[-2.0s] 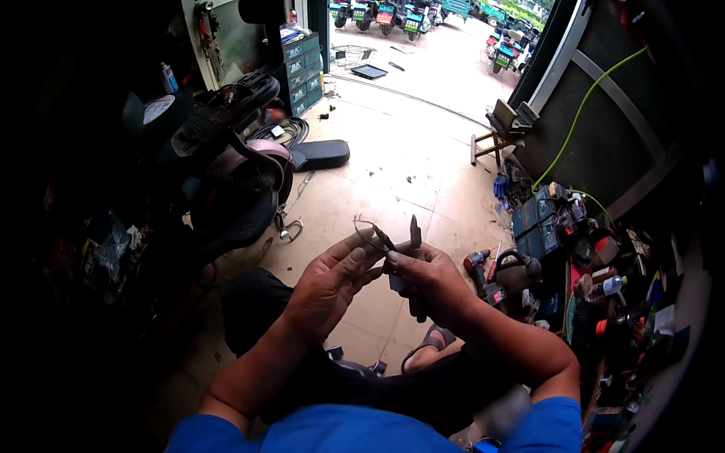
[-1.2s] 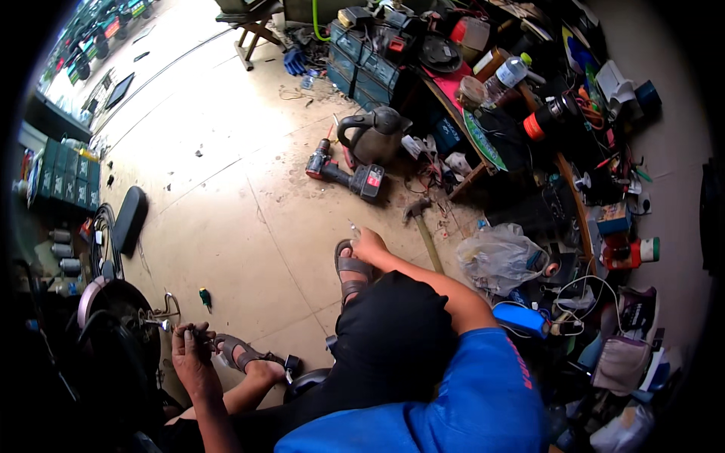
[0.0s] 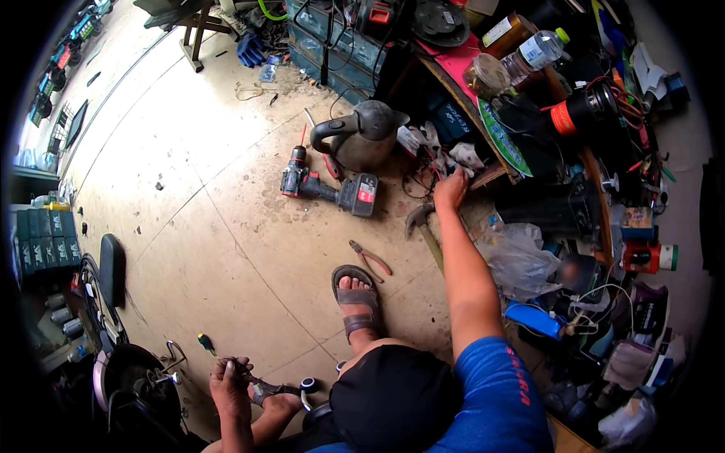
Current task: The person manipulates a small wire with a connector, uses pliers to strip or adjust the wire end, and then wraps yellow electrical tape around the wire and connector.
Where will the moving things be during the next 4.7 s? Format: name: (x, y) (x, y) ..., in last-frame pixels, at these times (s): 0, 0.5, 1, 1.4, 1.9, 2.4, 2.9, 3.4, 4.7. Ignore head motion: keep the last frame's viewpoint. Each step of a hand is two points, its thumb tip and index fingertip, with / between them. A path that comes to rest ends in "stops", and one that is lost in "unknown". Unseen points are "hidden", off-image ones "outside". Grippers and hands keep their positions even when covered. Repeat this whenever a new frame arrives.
black switch block with wire lead: hidden (447, 162) (468, 157) (452, 161) (454, 169) (467, 171) (429, 199) (377, 208) (427, 181)
right hand: (450, 174)/(456, 165) (450, 164)/(451, 167) (457, 154)/(469, 145) (446, 160)/(452, 149) (468, 164)/(455, 160) (455, 169)/(463, 165) (412, 199)/(434, 180) (387, 214)/(377, 198) (415, 188)/(425, 181)

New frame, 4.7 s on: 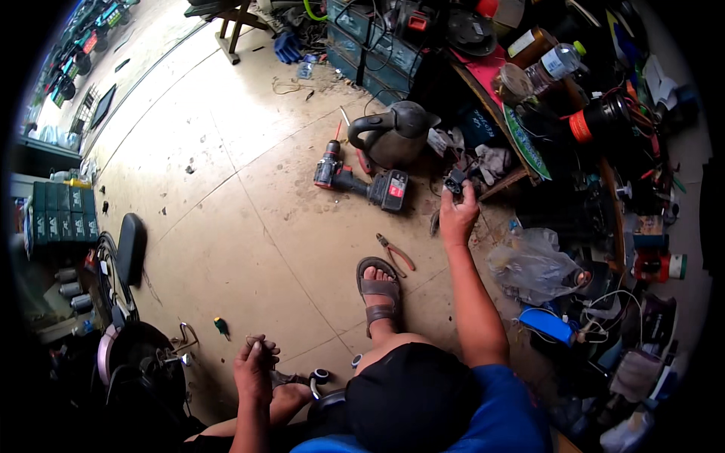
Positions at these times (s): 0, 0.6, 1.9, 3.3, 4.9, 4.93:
black switch block with wire lead: (457, 181) (484, 171) hidden hidden hidden hidden
small black switch with wires: hidden hidden hidden (466, 146) (294, 298) (294, 298)
left hand: (258, 343)/(263, 338) (257, 337)/(262, 332) (254, 339)/(257, 335) (257, 331)/(262, 327) (280, 273)/(286, 267) (280, 274)/(286, 269)
right hand: (446, 187)/(454, 181) (484, 175)/(502, 162) (454, 152)/(457, 152) (473, 137)/(468, 139) (459, 135)/(457, 129) (458, 131)/(457, 124)

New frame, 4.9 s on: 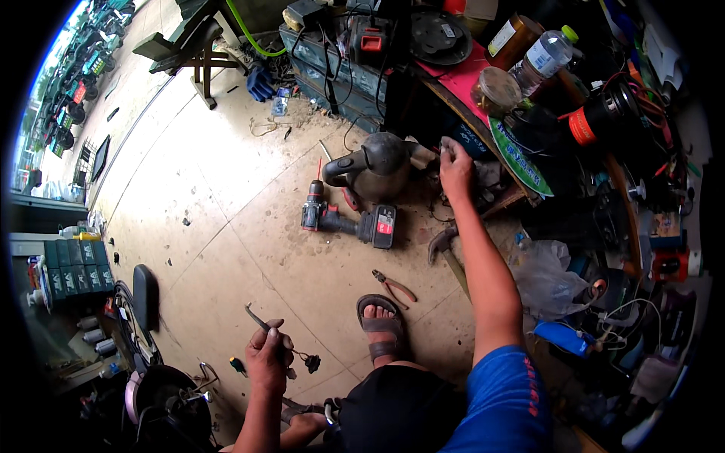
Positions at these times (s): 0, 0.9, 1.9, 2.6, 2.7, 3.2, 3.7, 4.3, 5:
small black switch with wires: (290, 349) (270, 353) (232, 361) outside outside outside outside (190, 452) outside
left hand: (274, 329)/(280, 322) (260, 343)/(264, 336) (221, 354)/(216, 334) outside outside outside outside (179, 449)/(179, 448) (181, 442)/(181, 442)
right hand: (440, 150)/(439, 142) (436, 148)/(441, 143) (445, 177)/(448, 167) unknown

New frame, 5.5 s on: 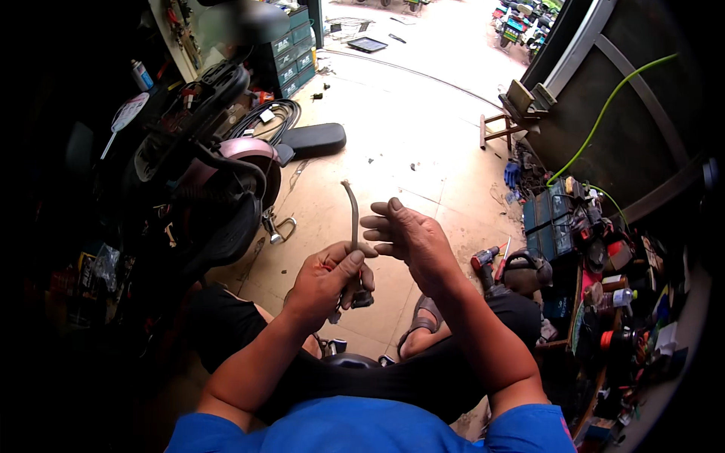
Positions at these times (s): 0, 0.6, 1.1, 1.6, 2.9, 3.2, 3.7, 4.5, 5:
orange-handled cutting pliers: hidden hidden hidden hidden hidden (494, 185) (384, 197) (387, 204) (384, 211)
small black switch with wires: (356, 256) (376, 271) (378, 260) (347, 283) (343, 256) (334, 234) (320, 229) (338, 206) (327, 244)
left hand: (358, 255)/(373, 258) (384, 277)/(389, 275) (381, 271)/(387, 277) (360, 259)/(370, 251) (347, 215)/(357, 217) (342, 194)/(356, 193) (325, 212)/(339, 206) (340, 214)/(351, 204) (331, 200)/(352, 207)
right hand: (395, 202)/(373, 213) (397, 207)/(382, 214) (397, 208)/(390, 215) (372, 233)/(374, 232) (465, 310)/(471, 306) (489, 201)/(483, 191) (381, 212)/(375, 197) (388, 215)/(382, 202) (382, 222)/(393, 219)

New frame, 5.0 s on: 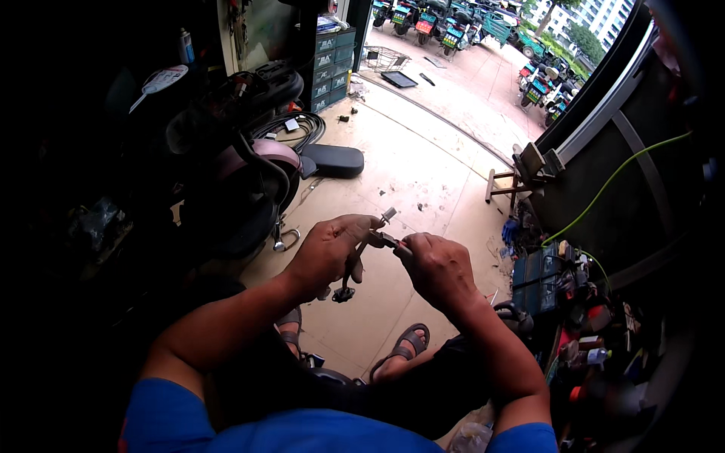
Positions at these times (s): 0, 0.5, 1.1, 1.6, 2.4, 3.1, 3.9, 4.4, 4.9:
orange-handled cutting pliers: (393, 242) (384, 252) (378, 252) (376, 251) (381, 249) (419, 236) (393, 248) (435, 244) (434, 221)
short wire with white connector: hidden (321, 291) (326, 290) (326, 290) (316, 271) (109, 318) hidden hidden (344, 249)
small black switch with wires: (352, 260) (347, 270) (348, 266) (348, 265) (348, 268) (396, 250) (357, 263) (393, 251) (396, 217)
black cable sleeve: hidden hidden hidden hidden (337, 256) (269, 306) (224, 338) hidden hidden
left hand: (368, 221)/(380, 232) (369, 229)/(379, 243) (361, 220)/(370, 237) (360, 218)/(370, 238) (313, 179)/(330, 194) (78, 251)/(97, 256) (216, 311)/(222, 306) (412, 48)/(400, 42) (395, 199)/(404, 198)
right hand: (402, 251)/(412, 250) (389, 258)/(404, 256) (384, 260)/(390, 256) (383, 259)/(387, 253) (360, 282)/(365, 270) (406, 266)/(418, 252) (380, 280)/(396, 265) (417, 272)/(432, 260) (401, 246)/(410, 246)

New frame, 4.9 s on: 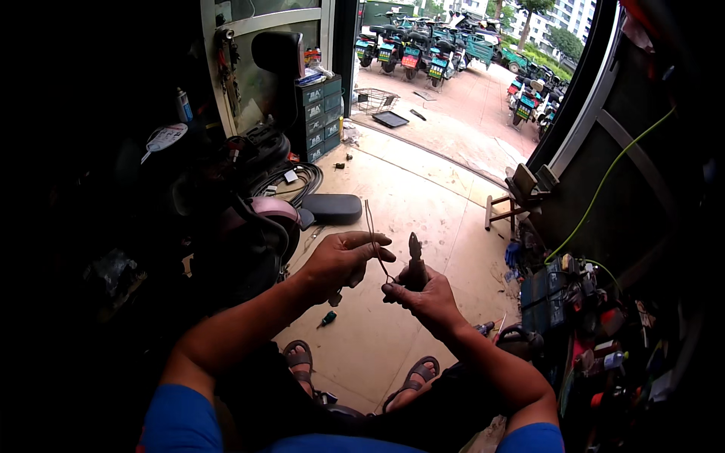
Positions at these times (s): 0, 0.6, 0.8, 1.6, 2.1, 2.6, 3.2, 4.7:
orange-handled cutting pliers: (416, 262) (397, 267) (410, 261) (402, 263) (402, 261) (427, 268) (425, 248) (425, 221)
short wire with white connector: (335, 294) (329, 286) hidden hidden hidden hidden hidden (343, 275)
small black switch with wires: (381, 262) (363, 271) (350, 266) (357, 283) (352, 283) (352, 293) (357, 291) (356, 246)
left hand: (377, 246)/(387, 243) (355, 233)/(366, 232) (359, 240)/(367, 240) (369, 256)/(369, 255) (375, 268)/(375, 266) (379, 271)/(376, 269) (382, 269)/(378, 269) (360, 214)/(360, 217)
right hand: (387, 287)/(396, 286) (378, 270)/(379, 279) (400, 262)/(394, 269) (395, 273)/(388, 267) (389, 272)/(388, 267) (416, 250)/(408, 256) (425, 240)/(410, 243) (397, 217)/(393, 217)

